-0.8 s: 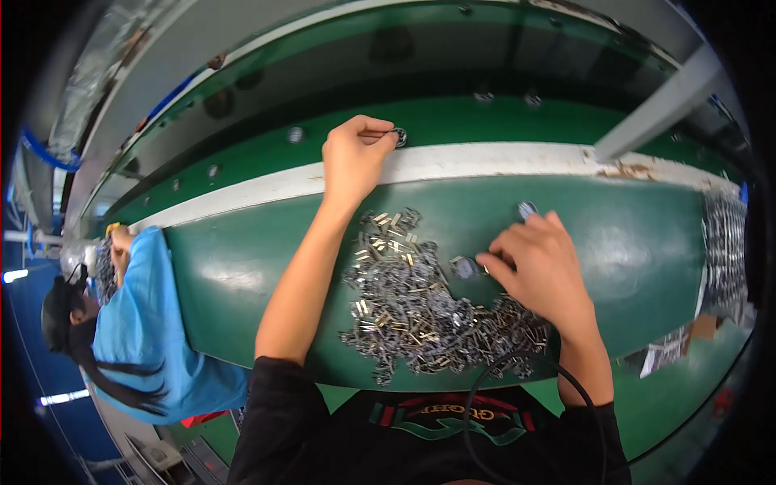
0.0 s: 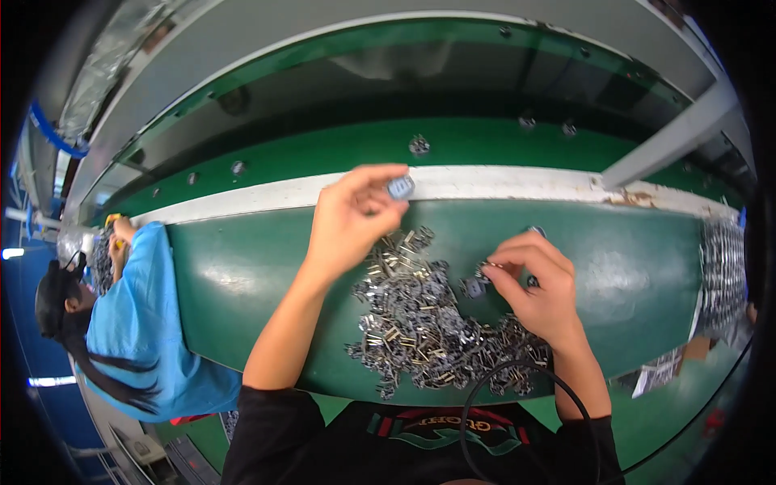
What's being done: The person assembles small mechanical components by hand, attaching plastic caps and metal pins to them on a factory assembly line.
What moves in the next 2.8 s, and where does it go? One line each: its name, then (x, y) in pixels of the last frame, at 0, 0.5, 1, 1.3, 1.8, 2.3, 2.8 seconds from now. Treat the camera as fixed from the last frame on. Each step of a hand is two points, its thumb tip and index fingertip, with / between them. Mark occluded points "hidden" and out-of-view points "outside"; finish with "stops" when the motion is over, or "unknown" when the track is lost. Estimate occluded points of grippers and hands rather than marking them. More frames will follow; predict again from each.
round grey plastic cap: (400, 187) (455, 279) (476, 272) (472, 265) (380, 149) (392, 149) (392, 149)
small metal pin component: (485, 268) (466, 275) (478, 269) (476, 267) (382, 148) (392, 146) (392, 146)
round grey plastic cap: (239, 167) (239, 167) (239, 167) (239, 167) (239, 167) (239, 167) (291, 159)
left hand: (399, 204)/(398, 169) (462, 289)/(439, 264) (469, 289)/(449, 258) (459, 275)/(464, 240) (373, 146)/(363, 135) (286, 161)/(276, 143) (318, 151)/(312, 137)
right hand: (490, 268)/(496, 260) (466, 273)/(480, 271) (470, 266)/(484, 265) (479, 268)/(482, 257) (514, 291)/(515, 282) (475, 301)/(477, 283) (482, 289)/(486, 281)

